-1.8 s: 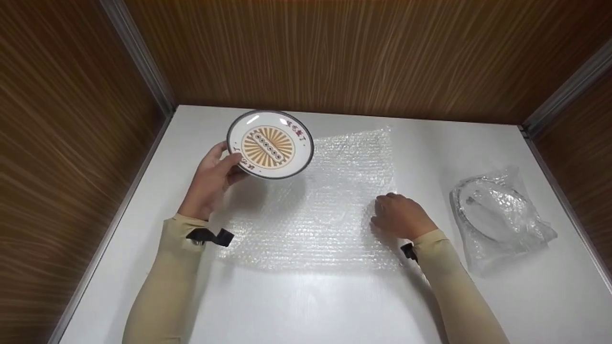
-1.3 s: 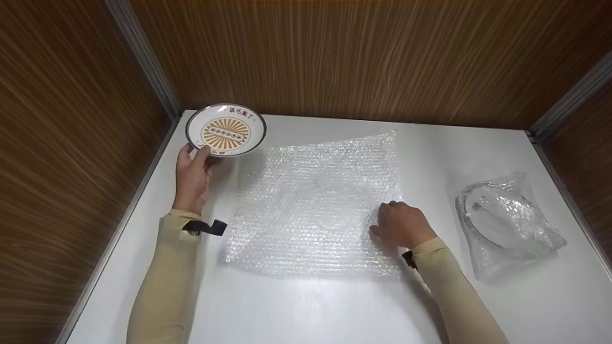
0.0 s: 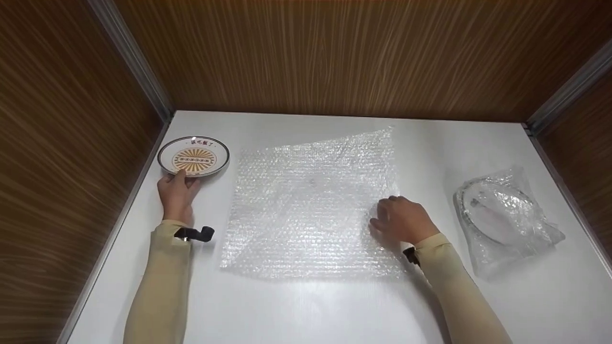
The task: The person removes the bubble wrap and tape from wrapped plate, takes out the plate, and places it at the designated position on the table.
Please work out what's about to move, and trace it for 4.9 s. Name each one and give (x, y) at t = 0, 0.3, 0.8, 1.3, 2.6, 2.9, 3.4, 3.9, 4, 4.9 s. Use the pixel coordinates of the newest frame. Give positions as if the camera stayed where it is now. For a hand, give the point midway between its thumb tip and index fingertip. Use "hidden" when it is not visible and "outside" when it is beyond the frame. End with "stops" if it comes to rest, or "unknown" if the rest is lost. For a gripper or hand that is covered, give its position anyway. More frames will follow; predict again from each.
white plate with orange sunburst: (193, 157) (194, 157) (195, 158) (195, 159) (202, 138) (217, 135) stops
clear bubble wrap sheet: (314, 208) (314, 208) (314, 208) (314, 208) (314, 208) (314, 208) (314, 209) (300, 215) (300, 215) (254, 207)
left hand: (188, 167) (189, 171) (195, 176) (201, 186) (209, 168) (222, 180) (239, 217) (226, 224) (225, 223) (173, 205)

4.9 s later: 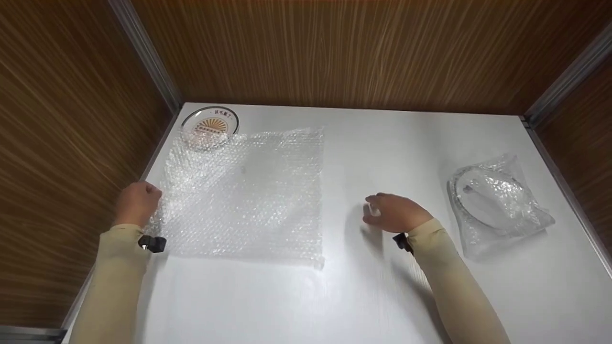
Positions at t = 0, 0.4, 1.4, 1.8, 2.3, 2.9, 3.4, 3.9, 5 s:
left hand: (164, 192) (163, 189) (294, 207) stops
right hand: (370, 207) (369, 209) (372, 212) (373, 212) (372, 211) (369, 214) (441, 178) (524, 173) unknown

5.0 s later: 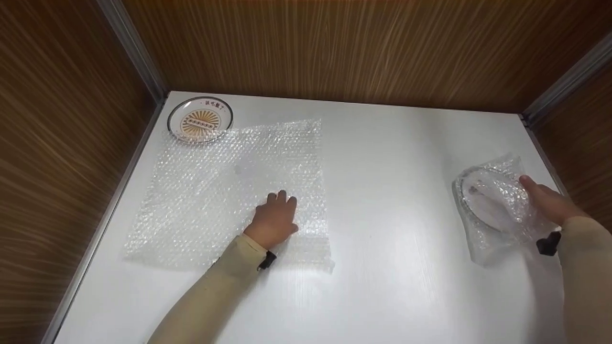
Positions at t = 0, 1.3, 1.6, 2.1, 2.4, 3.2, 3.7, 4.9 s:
clear bubble wrap sheet: (236, 194) (236, 194) (238, 194) (254, 191) stops
white plate with dark rim: hidden (438, 206) (413, 208) (379, 207) (381, 207) (377, 208) (377, 208) (397, 227)
clear bubble wrap sheet: hidden (441, 216) (415, 218) (378, 217) (380, 218) (377, 217) (377, 217) (390, 231)
left hand: (299, 212) (299, 211) (300, 209) (305, 209) (337, 211) (354, 243) (355, 245) (344, 217)

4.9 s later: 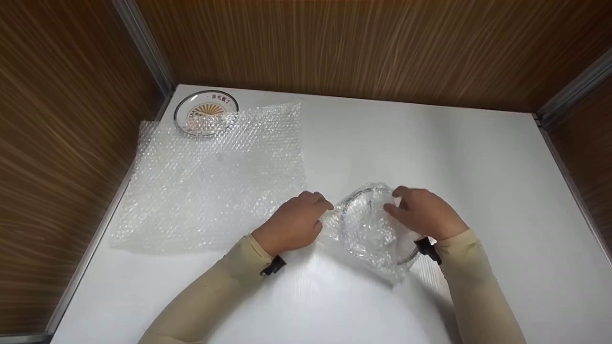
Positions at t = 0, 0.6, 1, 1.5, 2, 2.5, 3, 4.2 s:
white plate with dark rim: (378, 226) (382, 226) (384, 221) (364, 212) (347, 215) (343, 215) (345, 212) (349, 210)
clear bubble wrap sheet: (370, 230) (371, 230) (375, 222) (361, 209) (345, 213) (339, 212) (340, 209) (345, 208)
left hand: (327, 214) (352, 271) (358, 251) (335, 205) (314, 199) (319, 191) (322, 201) (323, 198)
right hand: (393, 199) (400, 193) (402, 192) (395, 190) (385, 197) (353, 200) (352, 206) (324, 196)

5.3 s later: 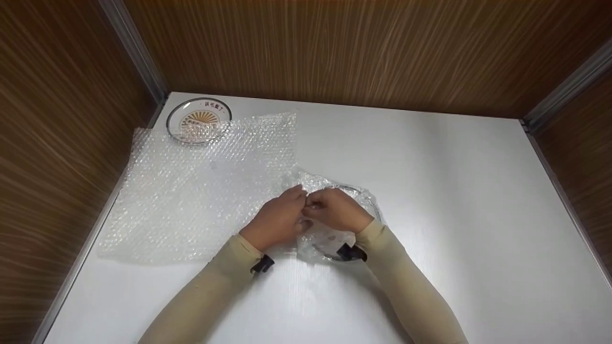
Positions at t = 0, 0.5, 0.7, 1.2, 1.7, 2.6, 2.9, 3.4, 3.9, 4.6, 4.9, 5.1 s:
clear bubble wrap sheet: (336, 221) (336, 221) (336, 220) (341, 221) (353, 222) (356, 221) (356, 222) (353, 222) stops
right hand: (309, 212) (316, 205) (323, 201) (376, 171) (433, 166) (457, 181) (456, 181) (459, 195) (393, 221) (367, 225) stops

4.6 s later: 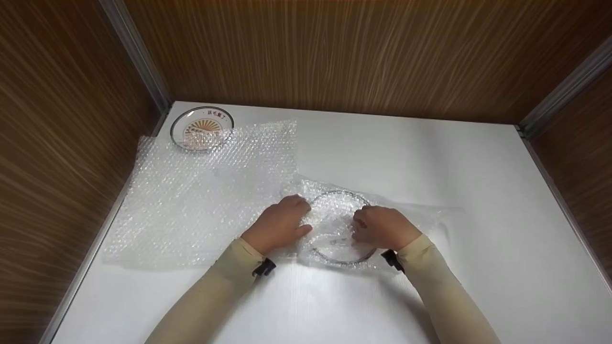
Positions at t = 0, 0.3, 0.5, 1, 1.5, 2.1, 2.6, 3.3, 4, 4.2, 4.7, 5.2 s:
left hand: (315, 217) (316, 218) (323, 217) (331, 233) (328, 231) (327, 231) (323, 221) (333, 212) (299, 197) (288, 203) (265, 229) (263, 229)
right hand: (367, 230) (368, 231) (367, 231) (356, 224) (351, 222) (349, 219) (347, 214) (341, 217) (345, 242) (346, 245) (343, 245) (346, 232)

